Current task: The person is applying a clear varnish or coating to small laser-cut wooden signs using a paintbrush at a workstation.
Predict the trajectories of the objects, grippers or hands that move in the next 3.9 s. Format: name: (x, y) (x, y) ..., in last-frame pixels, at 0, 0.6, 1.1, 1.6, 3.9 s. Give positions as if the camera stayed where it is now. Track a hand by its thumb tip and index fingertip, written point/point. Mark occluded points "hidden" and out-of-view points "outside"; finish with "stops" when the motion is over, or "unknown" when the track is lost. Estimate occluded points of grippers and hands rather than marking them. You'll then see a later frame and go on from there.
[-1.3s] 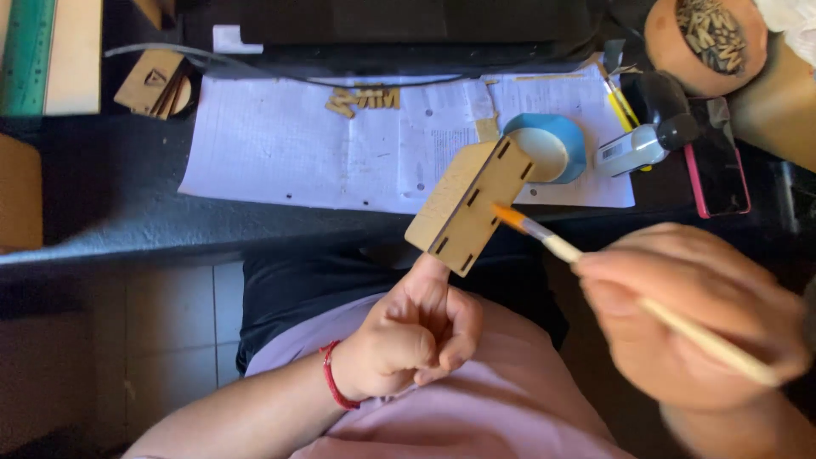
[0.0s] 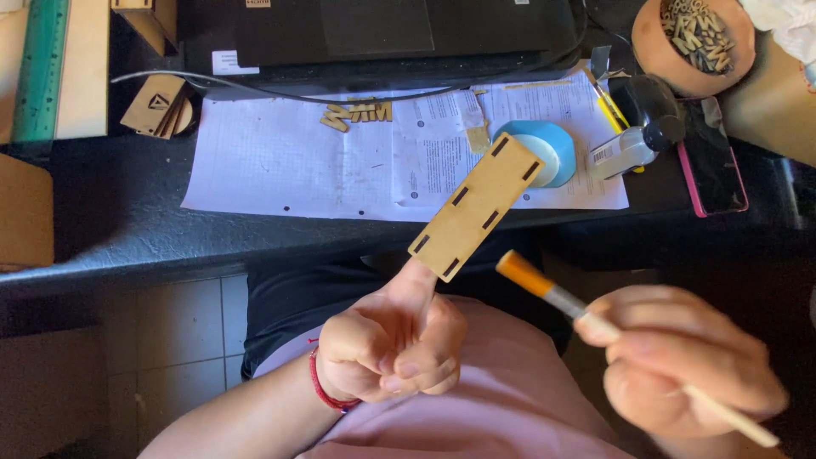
laser-cut wooden box sign: (476, 207) (460, 207) (458, 210) (464, 215) (481, 244)
flat paintbrush with orange bristles: (634, 347) (578, 357) (611, 375) (638, 330) (810, 244)
left hand: (391, 374)/(467, 231) (424, 381)/(484, 232) (426, 378)/(486, 242) (433, 378)/(496, 255) (386, 376)/(474, 272)
right hand: (634, 377)/(618, 337) (567, 363)/(561, 333) (583, 366)/(567, 336) (597, 339)/(584, 303) outside

